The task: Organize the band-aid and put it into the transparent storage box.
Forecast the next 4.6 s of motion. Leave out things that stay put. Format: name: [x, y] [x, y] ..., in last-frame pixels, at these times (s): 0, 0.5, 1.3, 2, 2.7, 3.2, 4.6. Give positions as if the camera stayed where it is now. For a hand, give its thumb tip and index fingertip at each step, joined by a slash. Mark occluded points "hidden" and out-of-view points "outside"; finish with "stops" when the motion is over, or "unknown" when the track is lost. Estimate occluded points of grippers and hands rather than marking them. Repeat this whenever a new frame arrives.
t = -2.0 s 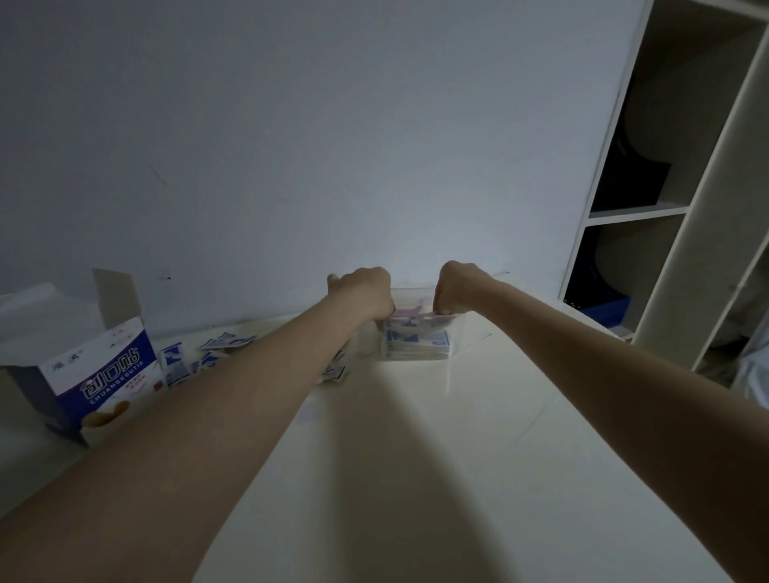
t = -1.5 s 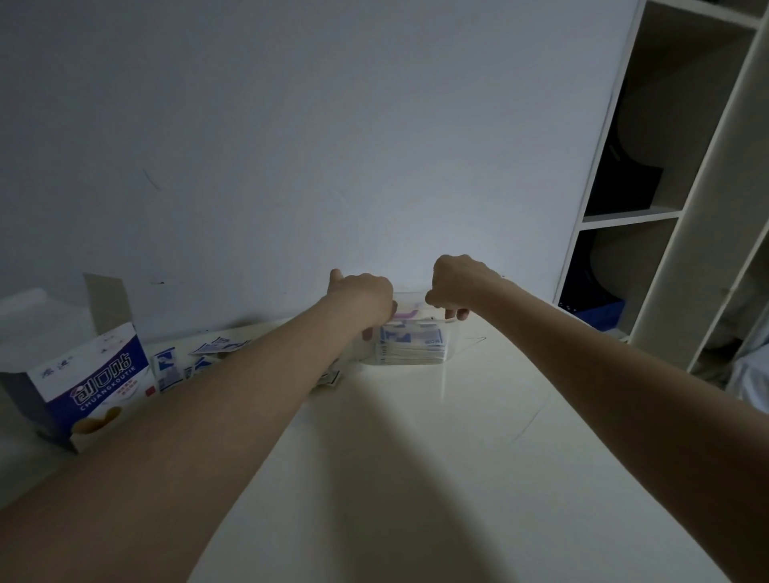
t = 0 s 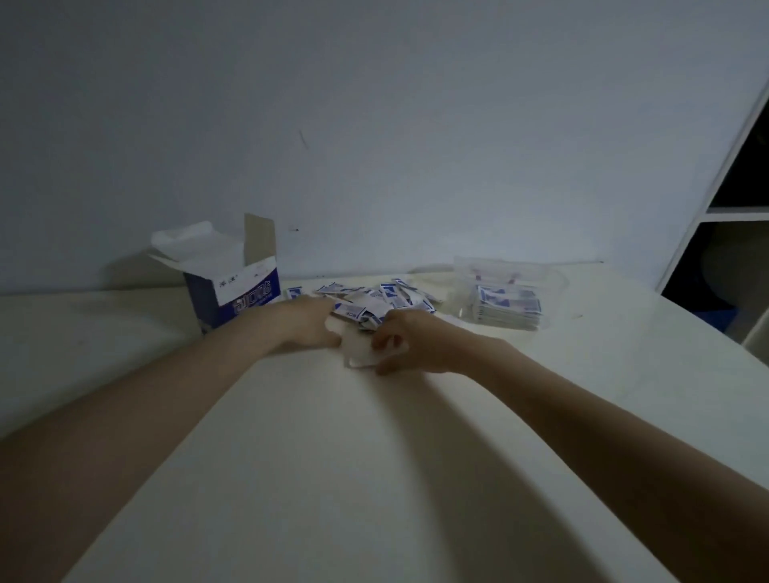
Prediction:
stack of blue-and-white band-aids: hidden [351, 307] [348, 263] [401, 295] [397, 281] [438, 316] [422, 267]
wrapped blue-and-white band-aid: hidden [347, 350] [347, 350] [347, 302] [380, 298] hidden hidden
band-aid in white wrapper: hidden [407, 364] [407, 364] [407, 364] [407, 364] [397, 367] [391, 296]
left hand: [342, 339]/[334, 313] [344, 325]/[347, 304] [354, 274]/[342, 225] [345, 312]/[340, 311] [388, 307]/[389, 299] [387, 370]/[384, 371] [388, 290]/[387, 296]
right hand: [375, 369]/[372, 346] [354, 318]/[365, 299] [361, 272]/[365, 278] [412, 302]/[416, 318] [404, 280]/[396, 279] [439, 315]/[446, 333] [424, 271]/[417, 283]

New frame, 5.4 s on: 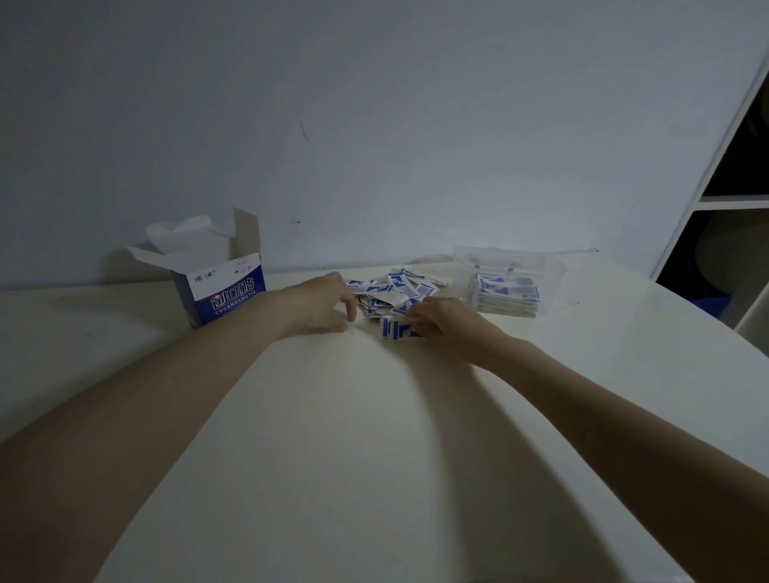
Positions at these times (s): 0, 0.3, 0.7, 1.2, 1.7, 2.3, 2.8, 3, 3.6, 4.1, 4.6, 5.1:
stack of blue-and-white band-aids: [406, 327] [400, 327] [400, 330] [410, 322] [423, 274] [422, 245] [431, 324] [426, 326] [419, 308] [414, 305] [432, 269] [412, 310]
wrapped blue-and-white band-aid: hidden hidden hidden [360, 300] [372, 276] hidden hidden hidden hidden hidden hidden hidden
wrapped blue-and-white band-aid: hidden hidden hidden hidden hidden hidden hidden hidden [385, 309] [386, 307] [383, 281] hidden
left hand: [347, 327]/[352, 320] [355, 332]/[358, 309] [363, 328]/[364, 304] [358, 285]/[356, 273] [379, 275]/[371, 273] [404, 293]/[399, 287] [411, 316]/[413, 307] [408, 329]/[417, 319] [382, 314]/[398, 299] [381, 313]/[370, 302] [380, 269]/[372, 266] [432, 308]/[414, 324]
right hand: [418, 319]/[412, 319] [415, 320]/[407, 320] [414, 324]/[406, 325] [418, 322]/[420, 331] [417, 277]/[420, 280] [427, 238]/[423, 240] [443, 326]/[439, 313] [430, 326]/[429, 316] [425, 313]/[430, 315] [415, 301]/[411, 314] [424, 270]/[421, 270] [416, 315]/[410, 296]

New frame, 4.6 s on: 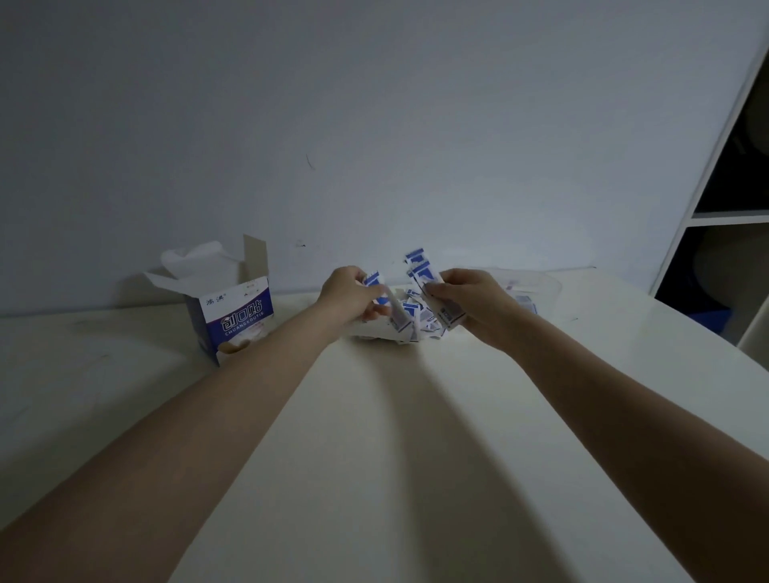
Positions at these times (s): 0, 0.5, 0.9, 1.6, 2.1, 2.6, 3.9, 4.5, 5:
stack of blue-and-white band-aids: [433, 288] [415, 329] [424, 357] [424, 357] [429, 357] [475, 258] [510, 294] [508, 298] hidden
left hand: [383, 289]/[375, 286] [433, 326]/[416, 341] [398, 362]/[395, 356] [398, 357]/[401, 356] [391, 345]/[400, 355] [438, 255]/[437, 255] [481, 280]/[478, 279] [390, 330]/[393, 311] [390, 351]/[383, 331]
right hand: [424, 290]/[422, 290] [418, 333]/[412, 315] [457, 363]/[453, 359] [453, 353]/[443, 353] [450, 349]/[448, 358] [500, 255]/[501, 248] [527, 281]/[522, 282] [409, 299]/[416, 298] [415, 322]/[423, 311]

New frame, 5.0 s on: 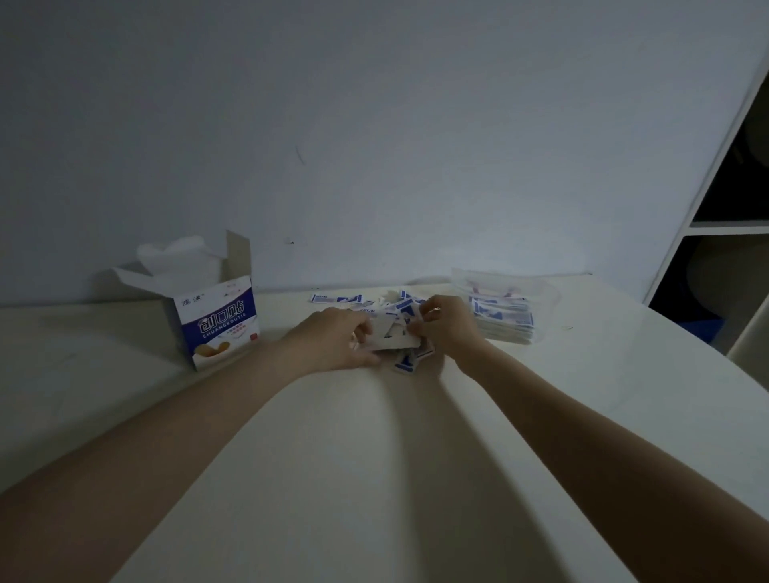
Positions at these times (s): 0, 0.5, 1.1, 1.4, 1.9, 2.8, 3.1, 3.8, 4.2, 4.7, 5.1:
stack of blue-and-white band-aids: [416, 325] [429, 294] [397, 289] [397, 267] [437, 307] [411, 356] [404, 323] [425, 360] stops
wrapped blue-and-white band-aid: hidden [342, 296] [364, 286] [366, 294] hidden hidden hidden hidden hidden hidden hidden
left hand: [378, 357]/[372, 335] [350, 315]/[346, 314] [377, 305]/[372, 312] [367, 311]/[365, 312] [386, 313]/[379, 324] [376, 333]/[374, 332] [375, 324]/[375, 324] [398, 360]/[392, 361] [414, 358]/[408, 364] [396, 345]/[400, 346] [386, 348]/[389, 340]
right hand: [405, 327]/[413, 315] [429, 289]/[422, 298] [391, 286]/[392, 287] [389, 253]/[392, 254] [437, 312]/[433, 308] [430, 361]/[426, 358] [424, 327]/[420, 318] [441, 364]/[440, 353] [450, 369]/[451, 360] [447, 343]/[444, 358] [463, 362]/[448, 368]

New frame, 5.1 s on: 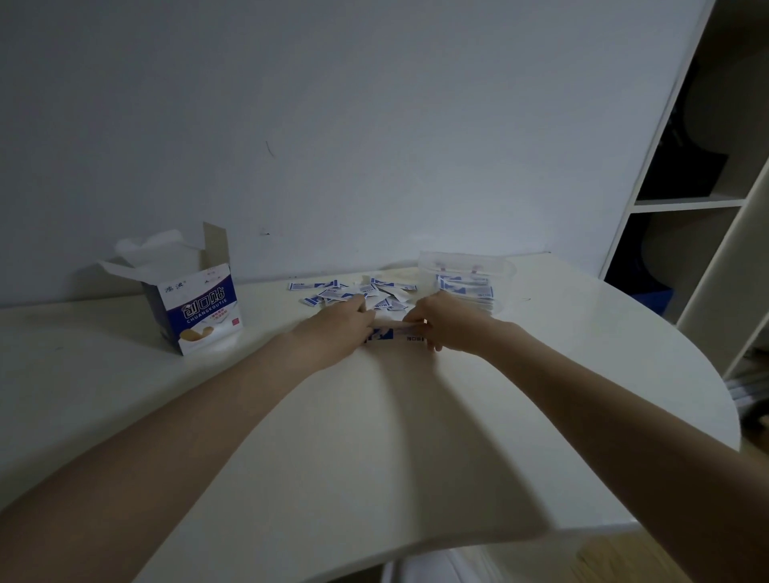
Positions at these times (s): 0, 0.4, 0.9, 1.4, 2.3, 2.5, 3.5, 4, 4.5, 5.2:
stack of blue-and-white band-aids: [398, 332] [402, 300] [466, 269] [470, 277] [465, 281] [465, 281] hidden hidden hidden hidden
stack of blue-and-white band-aids: hidden hidden hidden hidden [350, 315] [359, 313] [371, 287] [363, 285] [351, 289] [359, 271]
wrapped blue-and-white band-aid: hidden hidden hidden hidden hidden hidden [347, 298] [328, 287] [325, 286] hidden
left hand: [360, 324]/[363, 317] [374, 301]/[377, 305] [441, 260]/[434, 251] [429, 261]/[436, 267] [326, 310]/[336, 302] [333, 323]/[337, 308] [331, 322]/[328, 321] [317, 293]/[319, 301] [333, 302]/[337, 288] [320, 269]/[323, 267]
right hand: [430, 331]/[417, 338] [437, 293]/[423, 301] [498, 264]/[493, 260] [499, 269]/[496, 262] [346, 323]/[347, 318] [371, 316]/[363, 307] [368, 282]/[356, 272] [348, 273]/[355, 275] [341, 281]/[346, 275] [355, 269]/[364, 270]

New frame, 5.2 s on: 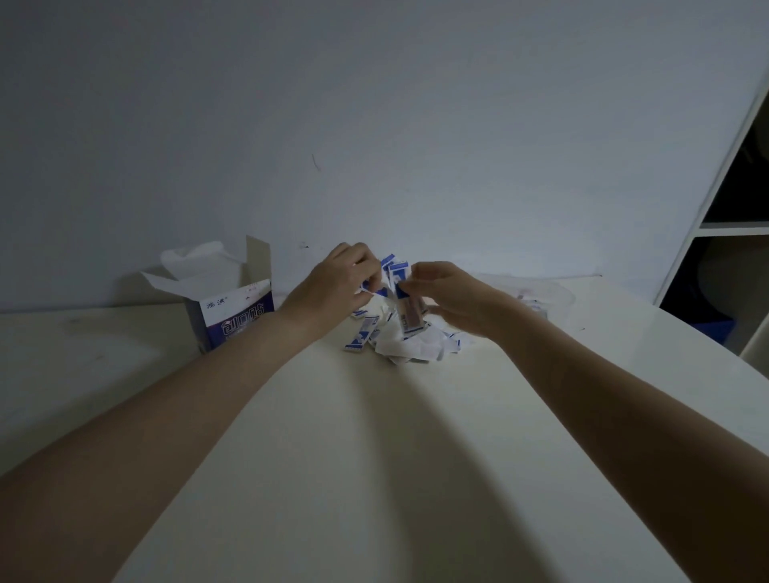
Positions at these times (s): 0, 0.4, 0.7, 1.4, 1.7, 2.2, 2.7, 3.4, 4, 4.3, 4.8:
stack of blue-and-white band-aids: [405, 295] [406, 324] [401, 325] [402, 309] [404, 294] [420, 298] [467, 367] [475, 369] [522, 279] [515, 303] [520, 310]
left hand: [363, 289]/[367, 288] [368, 338]/[339, 329] [352, 332]/[349, 327] [355, 307]/[375, 304] [366, 291]/[366, 289] [412, 267]/[406, 294] [451, 378]/[444, 370] [443, 361]/[445, 367] [485, 263]/[485, 259] [477, 287]/[477, 289] [489, 273]/[484, 291]
right hand: [401, 291]/[412, 294] [413, 312]/[421, 316] [414, 324]/[409, 323] [412, 307]/[405, 301] [412, 295]/[412, 297] [426, 301]/[429, 292] [499, 367]/[496, 373] [500, 365]/[499, 375] [553, 274]/[546, 273] [547, 298]/[540, 293] [565, 300]/[565, 302]

